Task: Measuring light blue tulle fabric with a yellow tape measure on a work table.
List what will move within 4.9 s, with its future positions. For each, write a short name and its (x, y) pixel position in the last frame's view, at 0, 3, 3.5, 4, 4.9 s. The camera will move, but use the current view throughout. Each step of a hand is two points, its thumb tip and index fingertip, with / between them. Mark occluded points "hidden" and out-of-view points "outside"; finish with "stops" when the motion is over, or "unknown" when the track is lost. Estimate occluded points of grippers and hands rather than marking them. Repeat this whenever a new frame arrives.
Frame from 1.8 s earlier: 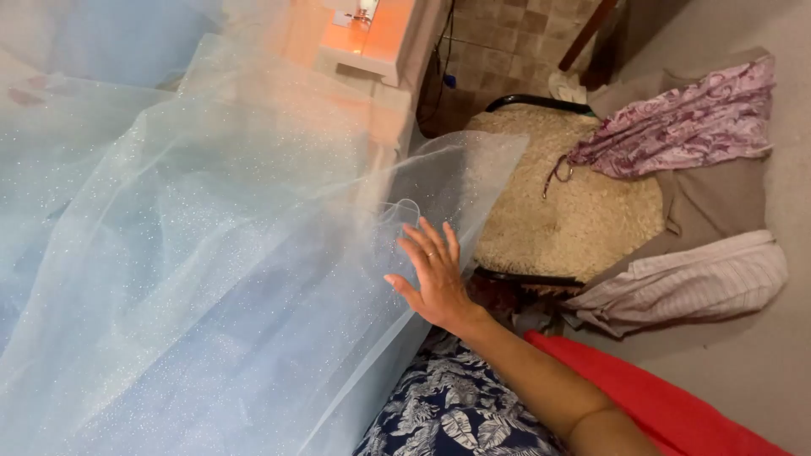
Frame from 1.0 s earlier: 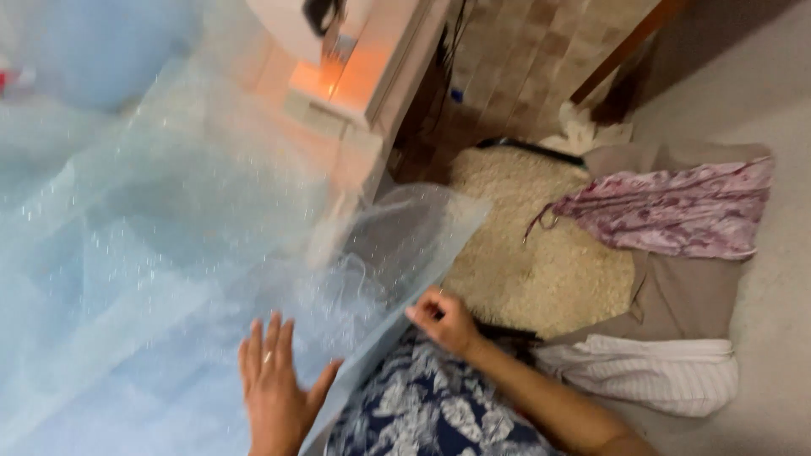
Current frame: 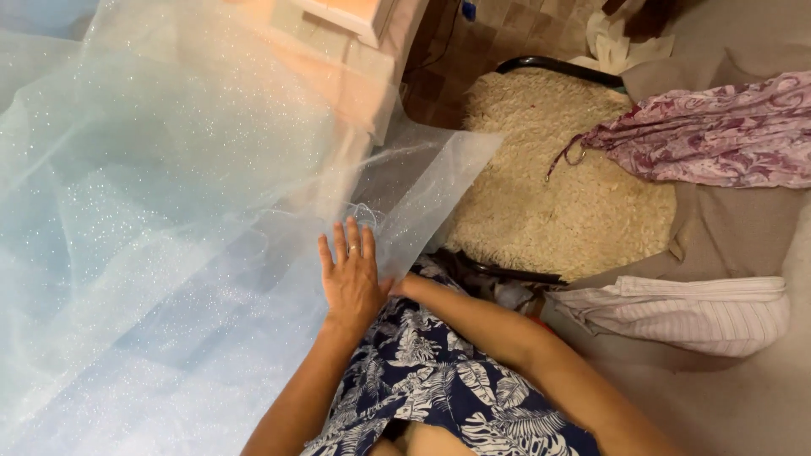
yellow tape measure: hidden hidden hidden (685, 74) (528, 212)
light blue tulle fabric: (177, 215) outside outside (217, 243) (349, 154)

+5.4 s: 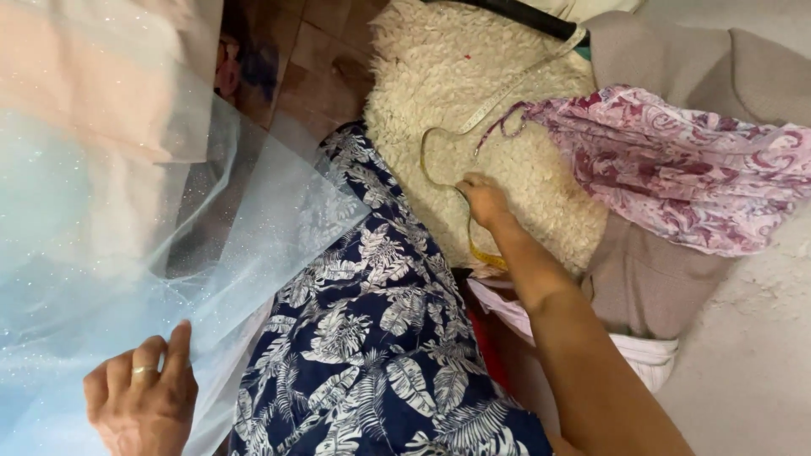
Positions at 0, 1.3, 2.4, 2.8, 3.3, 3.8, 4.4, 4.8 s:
yellow tape measure: (441, 185) (219, 252) (197, 287) (186, 298) (237, 247) stops
light blue tulle fabric: (114, 241) outside stops
left hand: (159, 340)/(186, 325) (167, 355)/(171, 344) (176, 362)/(185, 334) (184, 351)/(190, 332) (184, 357)/(193, 335) (182, 357)/(189, 340) stops
right hand: (466, 198)/(455, 184) (203, 271)/(199, 264) (206, 275)/(200, 271) (195, 291)/(192, 281) (283, 212)/(274, 189) (288, 186)/(273, 168) (286, 185)/(269, 167) (285, 174)/(269, 165)

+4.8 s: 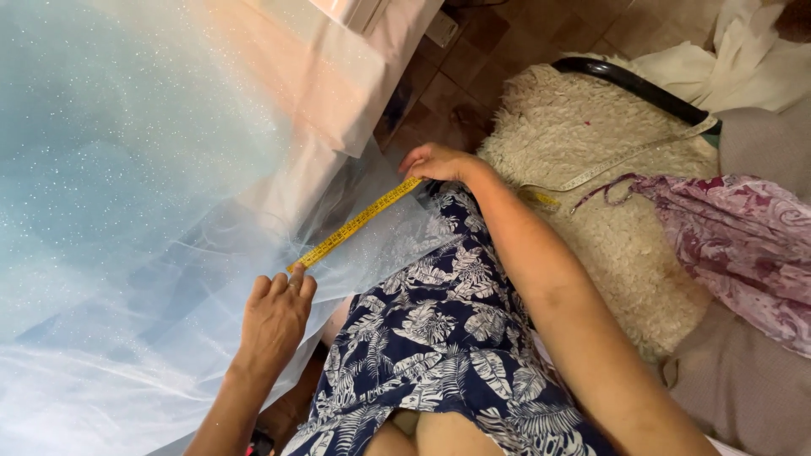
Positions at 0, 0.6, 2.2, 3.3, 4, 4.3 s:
yellow tape measure: (362, 219) (452, 189) (744, 39) hidden hidden hidden
left hand: (296, 298)/(306, 287) (294, 308)/(306, 282) (362, 87)/(381, 85) unknown
right hand: (412, 176)/(399, 167) (487, 189)/(472, 186) outside unknown

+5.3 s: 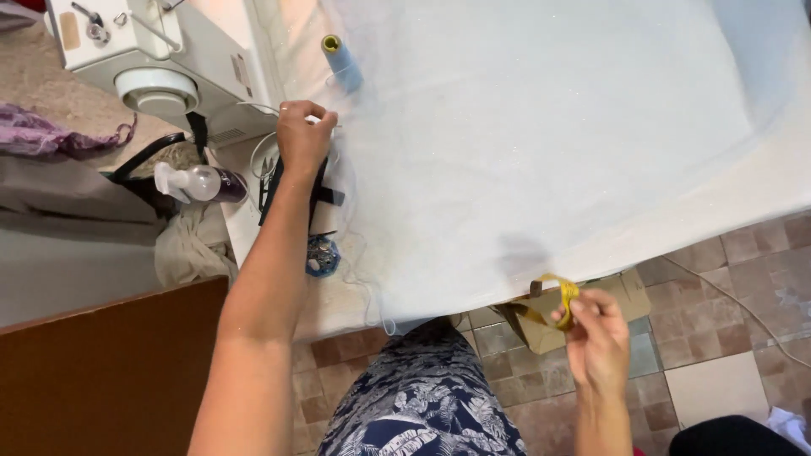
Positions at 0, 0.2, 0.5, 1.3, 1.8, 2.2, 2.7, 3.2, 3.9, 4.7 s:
yellow tape measure: (565, 299) (545, 258) (539, 258) (482, 328) (469, 336) (459, 333) (440, 337) (428, 352) (421, 359) (407, 362)
light blue tulle fabric: (545, 139) (526, 136) (502, 164) (476, 218) (462, 223) (470, 221) (470, 223) (470, 231) (509, 185) (446, 223)
left hand: (331, 115)/(328, 121) (298, 110)/(286, 116) (310, 128)/(304, 125) (367, 332)/(370, 310) (388, 347)/(373, 331) (388, 331)/(378, 325) (384, 333)/(374, 314) (394, 335)/(384, 331) (388, 336)/(377, 327) (409, 405)/(408, 388)
right hand: (574, 305)/(583, 293) (554, 251)/(562, 245) (546, 252)/(554, 246) (501, 355)/(506, 340) (477, 357)/(483, 346) (460, 346)/(465, 338) (447, 353)/(451, 343) (432, 367)/(433, 355) (427, 373)/(426, 361) (410, 378)/(411, 361)

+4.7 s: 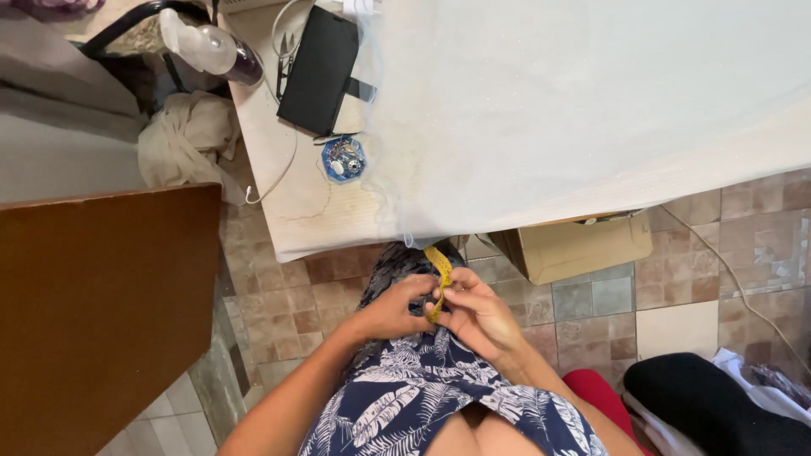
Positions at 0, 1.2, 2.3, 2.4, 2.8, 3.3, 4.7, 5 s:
yellow tape measure: (441, 276) (451, 202) (456, 201) (455, 202) (454, 203) (460, 200) (460, 221) (450, 208)
light blue tulle fabric: (570, 108) (570, 108) (570, 108) (570, 108) (541, 119) (559, 113) (553, 95) (553, 95)
left hand: (440, 316)/(438, 301) (359, 256)/(350, 257) (398, 229)/(391, 232) (400, 231)/(392, 235) (390, 235)/(386, 234) (390, 230)/(388, 226) (398, 246)/(392, 226) (398, 238)/(393, 227)
right hand: (444, 292)/(446, 275) (425, 229)/(435, 210) (408, 262)/(404, 231) (408, 264)/(403, 232) (409, 269)/(405, 236) (410, 264)/(405, 231) (542, 191)/(540, 183) (527, 168)/(527, 163)

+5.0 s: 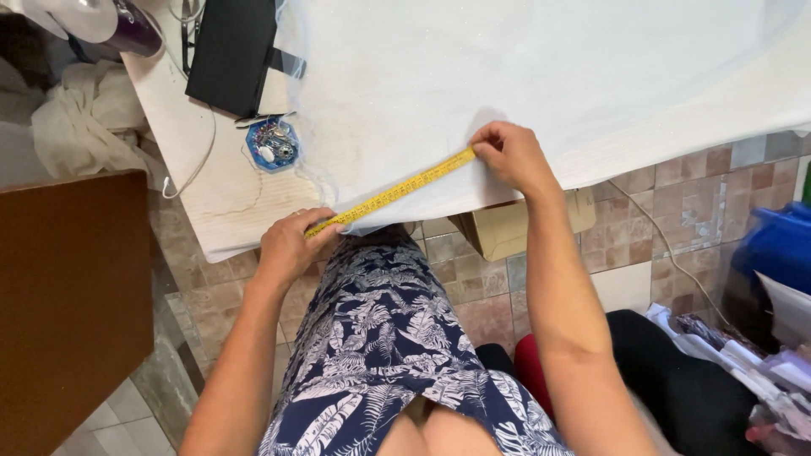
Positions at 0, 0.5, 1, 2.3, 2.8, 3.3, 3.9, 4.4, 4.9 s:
yellow tape measure: (395, 194) (407, 206) (405, 207) (368, 221) (375, 215) (364, 216) (360, 219) (367, 216) (396, 211)
left hand: (341, 228)/(336, 216) (339, 229)/(333, 219) (332, 229)/(332, 219) (333, 227)/(339, 223) (332, 227)/(336, 222) (321, 227)/(324, 221) (320, 229)/(322, 225) (321, 231)/(326, 224) (329, 229)/(332, 222)
right hand: (474, 148)/(473, 142) (489, 177)/(491, 169) (487, 178)/(495, 172) (186, 37)/(198, 34) (260, 128)/(263, 127) (267, 151)/(263, 145) (260, 155)/(260, 149) (232, 129)/(221, 125) (363, 100)/(364, 97)

